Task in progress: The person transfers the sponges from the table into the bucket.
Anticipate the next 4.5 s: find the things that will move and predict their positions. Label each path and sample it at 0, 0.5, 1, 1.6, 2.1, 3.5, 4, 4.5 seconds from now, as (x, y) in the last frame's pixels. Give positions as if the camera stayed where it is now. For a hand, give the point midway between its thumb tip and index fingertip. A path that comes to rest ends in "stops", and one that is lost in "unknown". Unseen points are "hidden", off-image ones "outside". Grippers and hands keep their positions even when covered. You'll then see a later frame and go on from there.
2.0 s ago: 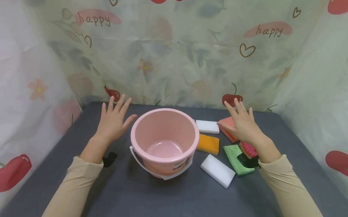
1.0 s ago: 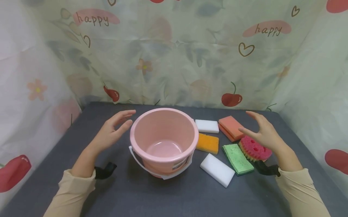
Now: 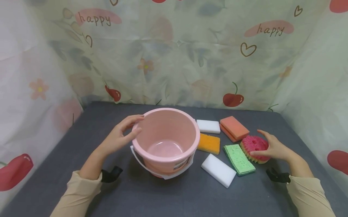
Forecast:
round pink and yellow sponge: (256, 149) (255, 149) (255, 146) (255, 140) (252, 133) (224, 113) (214, 112) (202, 115)
right hand: (251, 141) (251, 144) (251, 141) (252, 136) (249, 130) (221, 113) (213, 113) (202, 116)

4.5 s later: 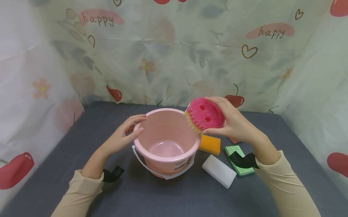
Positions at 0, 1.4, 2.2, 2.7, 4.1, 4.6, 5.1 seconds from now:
round pink and yellow sponge: (204, 116) (177, 129) (175, 133) (170, 152) stops
right hand: (204, 116) (177, 129) (175, 132) (175, 131) (211, 119) (223, 120) (231, 121)

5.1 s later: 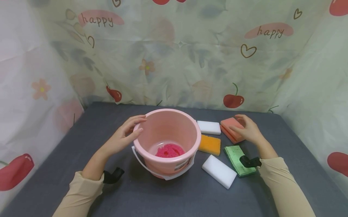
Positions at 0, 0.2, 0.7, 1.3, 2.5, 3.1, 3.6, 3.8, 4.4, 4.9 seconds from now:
salmon rectangular sponge: (233, 130) (233, 130) (233, 130) (234, 129) (236, 126) (238, 121) (235, 118) (233, 117) (228, 113) (224, 112)
right hand: (230, 120) (233, 122) (234, 127) (235, 128) (239, 123) (240, 119) (238, 117) (236, 116) (231, 114) (228, 112)

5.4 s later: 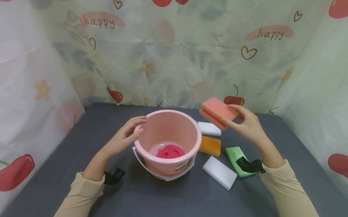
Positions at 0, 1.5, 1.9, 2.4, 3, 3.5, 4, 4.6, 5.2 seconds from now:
salmon rectangular sponge: (219, 113) (196, 114) (187, 118) (180, 123) (174, 127) (173, 128) (172, 144) stops
right hand: (223, 113) (203, 117) (196, 121) (190, 125) (183, 128) (181, 129) (180, 128) (188, 125) (201, 124)

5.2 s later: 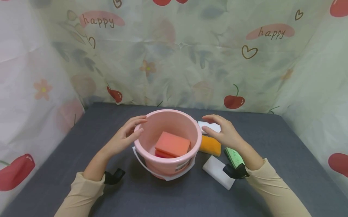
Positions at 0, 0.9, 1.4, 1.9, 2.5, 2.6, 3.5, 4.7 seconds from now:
orange-yellow rectangular sponge: (210, 146) (210, 146) (210, 146) (210, 146) (210, 145) (210, 145) (212, 139) (212, 129)
right hand: (202, 123) (211, 131) (212, 138) (212, 143) (212, 144) (212, 144) (215, 139) (217, 131)

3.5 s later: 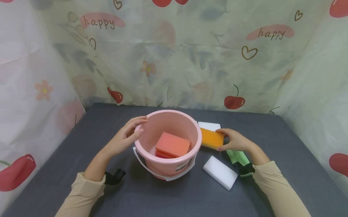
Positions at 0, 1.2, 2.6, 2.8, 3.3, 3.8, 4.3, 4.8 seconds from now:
orange-yellow rectangular sponge: (212, 139) (211, 129) (212, 115) (212, 114) (210, 111) (206, 112) (199, 114) (191, 119)
right hand: (215, 139) (217, 131) (220, 120) (220, 119) (219, 117) (215, 117) (209, 120) (202, 124)

